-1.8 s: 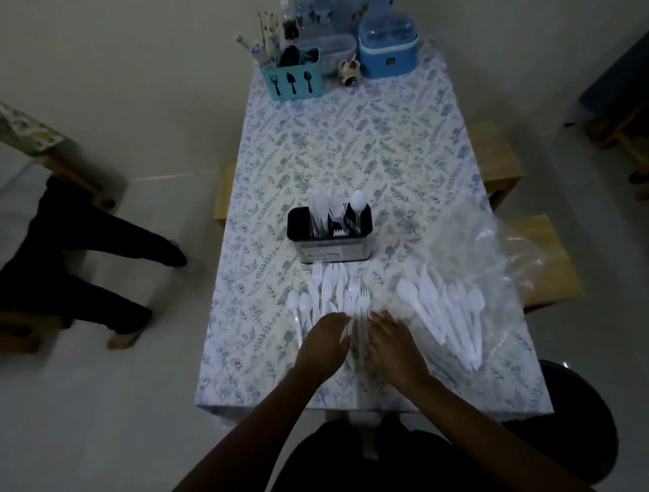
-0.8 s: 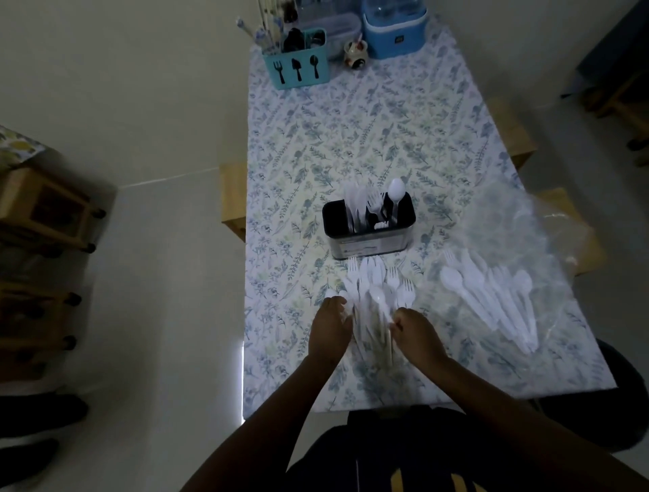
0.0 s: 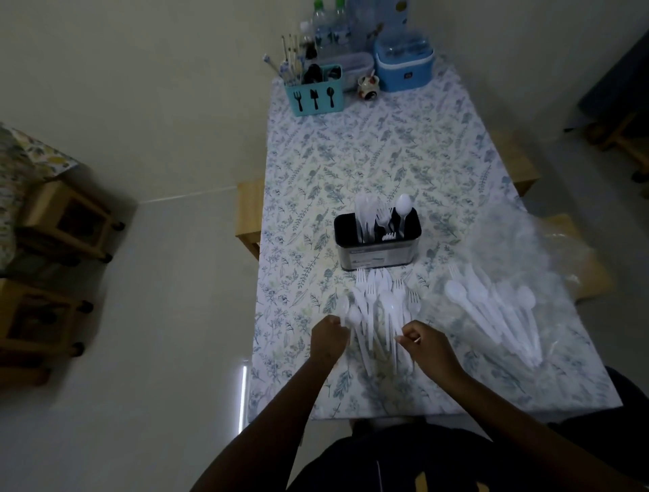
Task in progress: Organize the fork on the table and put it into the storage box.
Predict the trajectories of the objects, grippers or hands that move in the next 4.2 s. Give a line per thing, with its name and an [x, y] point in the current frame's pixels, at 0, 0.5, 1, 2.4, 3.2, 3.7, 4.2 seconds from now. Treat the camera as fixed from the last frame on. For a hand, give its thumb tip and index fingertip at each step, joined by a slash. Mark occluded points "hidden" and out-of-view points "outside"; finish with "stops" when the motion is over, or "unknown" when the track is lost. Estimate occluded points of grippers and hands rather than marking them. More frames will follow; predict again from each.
white plastic spoons: [344, 310] [359, 321] [360, 335] [318, 317] [315, 325] [309, 326] [333, 317]
white plastic spoon: [393, 317] [391, 321] [380, 333] [347, 335] [350, 341] [353, 331] [356, 321]
left hand: [340, 331]/[341, 334] [364, 317]/[375, 326] [362, 314]/[369, 323] [314, 306]/[327, 315] [312, 314]/[325, 318] [305, 314]/[317, 316] [329, 298]/[347, 311]
right hand: [397, 337]/[405, 340] [405, 336]/[401, 332] [389, 344]/[393, 344] [372, 354]/[371, 349] [376, 355]/[373, 349] [380, 352]/[377, 347] [383, 345]/[380, 344]

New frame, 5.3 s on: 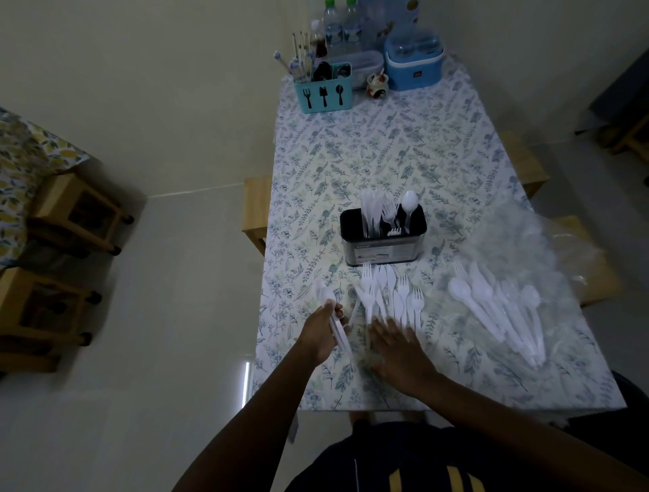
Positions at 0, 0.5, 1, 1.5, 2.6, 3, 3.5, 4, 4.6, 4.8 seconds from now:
white plastic spoons: [336, 323] [334, 321] [352, 304] [381, 295] [416, 217] [408, 226] stops
white plastic fork: [418, 307] [418, 307] [418, 307] [418, 307] [418, 307] [418, 307] [420, 311] [415, 311] [378, 327] [366, 324]
left hand: [331, 304]/[339, 312] [338, 307]/[344, 310] [356, 299]/[356, 316] [385, 302]/[389, 315] [379, 276]/[383, 279] [371, 282]/[376, 284] [374, 305]/[378, 306] [375, 311]/[378, 311] [365, 302]/[374, 304] [353, 302]/[361, 303]
right hand: [374, 370]/[373, 328] [377, 354]/[396, 326] [389, 303]/[390, 290] [377, 286]/[380, 284] [422, 218]/[428, 224] [420, 257]/[424, 245] [421, 338]/[426, 332] [423, 330]/[421, 326] [390, 337]/[387, 338] [399, 335]/[404, 334]

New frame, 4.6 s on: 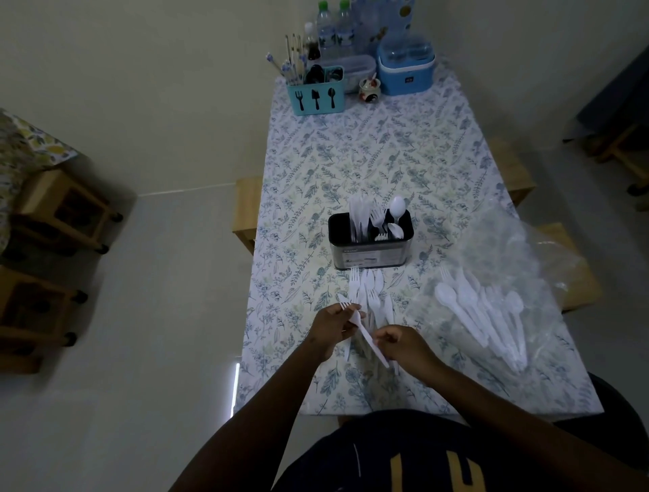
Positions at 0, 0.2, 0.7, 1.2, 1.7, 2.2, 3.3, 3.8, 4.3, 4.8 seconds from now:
white plastic fork: [363, 332] [351, 328] [342, 331] [351, 330] [350, 335] [341, 337] [296, 337] [320, 332] [315, 338] [303, 341]
white plastic fork: [376, 310] [376, 310] [370, 325] [358, 321] [355, 330] [341, 341] hidden hidden hidden hidden
white plastic fork: hidden hidden hidden [353, 292] [353, 292] [353, 292] [353, 314] [341, 323] [331, 332] hidden
left hand: [352, 307]/[361, 309] [340, 305]/[347, 307] [331, 313]/[340, 313] [338, 310]/[345, 313] [331, 311]/[341, 310] [323, 310]/[333, 313] [306, 313]/[310, 314] [321, 296]/[331, 303] [309, 306]/[316, 308] [294, 311]/[300, 313]
right hand: [376, 342]/[372, 343] [384, 340]/[390, 339] [386, 341]/[394, 347] [381, 332]/[380, 339] [375, 334]/[374, 341] [368, 339]/[368, 345] [354, 326]/[357, 327] [349, 328]/[350, 333] [363, 322]/[358, 325] [345, 323]/[344, 313]

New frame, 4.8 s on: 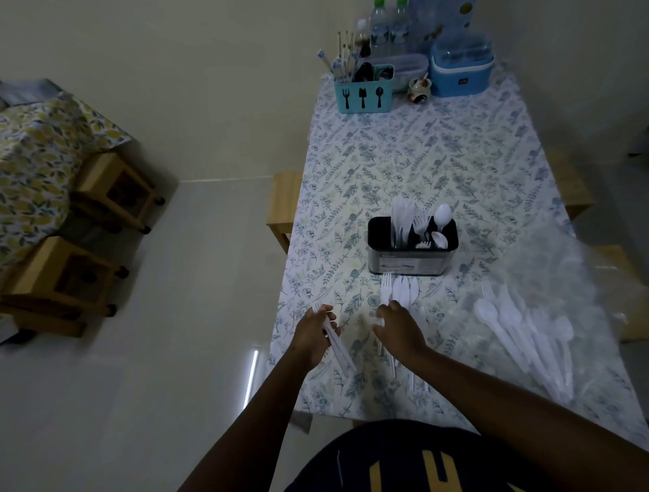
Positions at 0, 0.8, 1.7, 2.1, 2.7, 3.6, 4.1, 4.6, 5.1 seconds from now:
white plastic fork: [337, 344] [335, 342] [349, 326] [349, 332] [351, 334] [365, 328] [369, 328] [384, 323] [438, 232]
white plastic fork: [385, 292] [386, 296] [389, 296] [374, 316] [356, 325] hidden hidden hidden hidden
left hand: [326, 311]/[332, 313] [327, 309]/[334, 312] [343, 298]/[350, 299] [347, 290]/[349, 305] [336, 300]/[345, 304] [357, 302]/[368, 307] [372, 313]/[378, 322] [389, 306]/[395, 319] [399, 304]/[402, 305]
right hand: [375, 329]/[375, 319] [385, 293]/[392, 306] [391, 298]/[390, 307] [376, 316]/[374, 314] [363, 336]/[363, 344] [372, 342]/[371, 350] [377, 297]/[380, 292] [385, 291]/[391, 294] [459, 200]/[460, 207]

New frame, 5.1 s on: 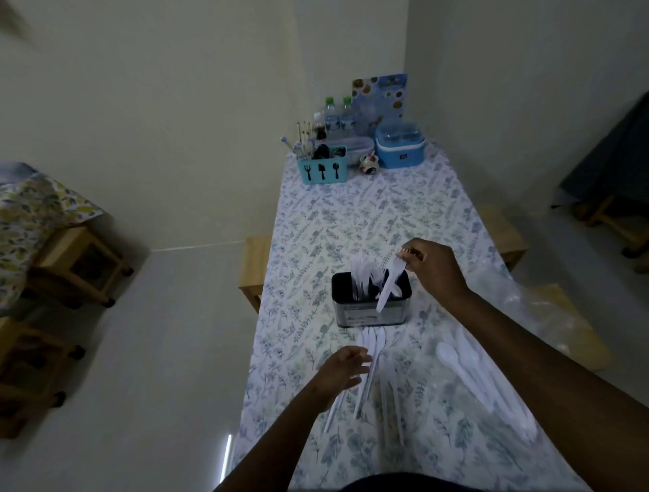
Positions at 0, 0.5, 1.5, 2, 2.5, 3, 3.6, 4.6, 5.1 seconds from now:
white plastic fork: [390, 282] [385, 279] [377, 277] stops
white plastic knives: [390, 403] [390, 403] [388, 378] [382, 377] [383, 381] [370, 386] [357, 386] [287, 369] [311, 368]
white plastic knives: [374, 350] [374, 350] [374, 350] [374, 350] [374, 350] [374, 350] [374, 350] [376, 358] [355, 364]
left hand: [363, 353]/[368, 354] [359, 345]/[364, 348] [351, 357]/[356, 358] [343, 373]/[348, 375] [352, 378]/[355, 378] [355, 361]/[368, 367] [328, 364]/[331, 361] [312, 354]/[317, 356] [332, 342]/[338, 348]
right hand: [402, 253]/[405, 259] [390, 260]/[394, 266] [387, 387]/[402, 387] [399, 408]/[399, 394] [406, 408]/[401, 394] [380, 401]/[374, 400] [375, 388]/[380, 394] [377, 389]/[380, 392] [361, 385]/[364, 400]

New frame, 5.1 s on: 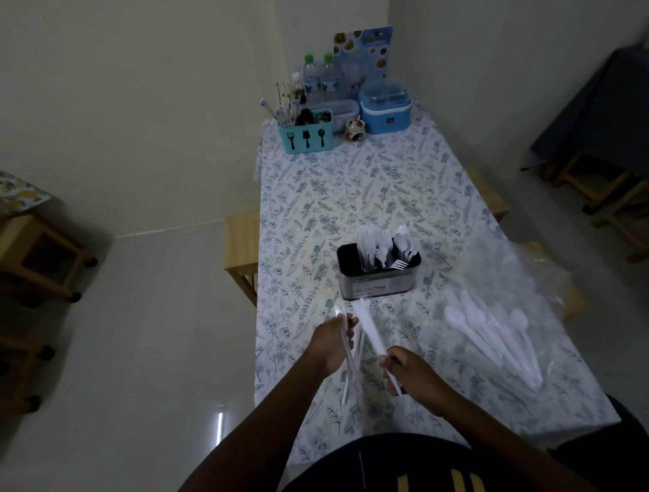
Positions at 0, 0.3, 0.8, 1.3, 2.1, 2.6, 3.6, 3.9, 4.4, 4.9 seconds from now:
white plastic knives: [347, 347] [355, 352] [353, 346] [310, 351] [309, 361] [313, 360] [356, 349] [357, 349] [352, 342] [355, 334]
white plastic knives: [373, 337] [373, 347] [360, 348] hidden hidden hidden hidden hidden hidden hidden
white plastic knives: [357, 355] [357, 355] [357, 355] [358, 334] [362, 323] [356, 332] [361, 343] hidden hidden hidden
left hand: [344, 317]/[352, 322] [355, 310]/[363, 325] [340, 317]/[347, 322] [295, 314]/[301, 316] [303, 326]/[304, 323] [311, 324]/[314, 325] [334, 313]/[351, 323] [336, 311]/[345, 317] [337, 312]/[336, 315] [352, 301]/[335, 298]
right hand: [380, 356]/[385, 370] [377, 355]/[389, 371] [367, 360]/[379, 373] [339, 371]/[364, 345] [357, 354]/[366, 343] [371, 358]/[377, 353] [379, 364]/[380, 355] [383, 367]/[380, 349] [366, 355]/[379, 365] [382, 342]/[369, 344]

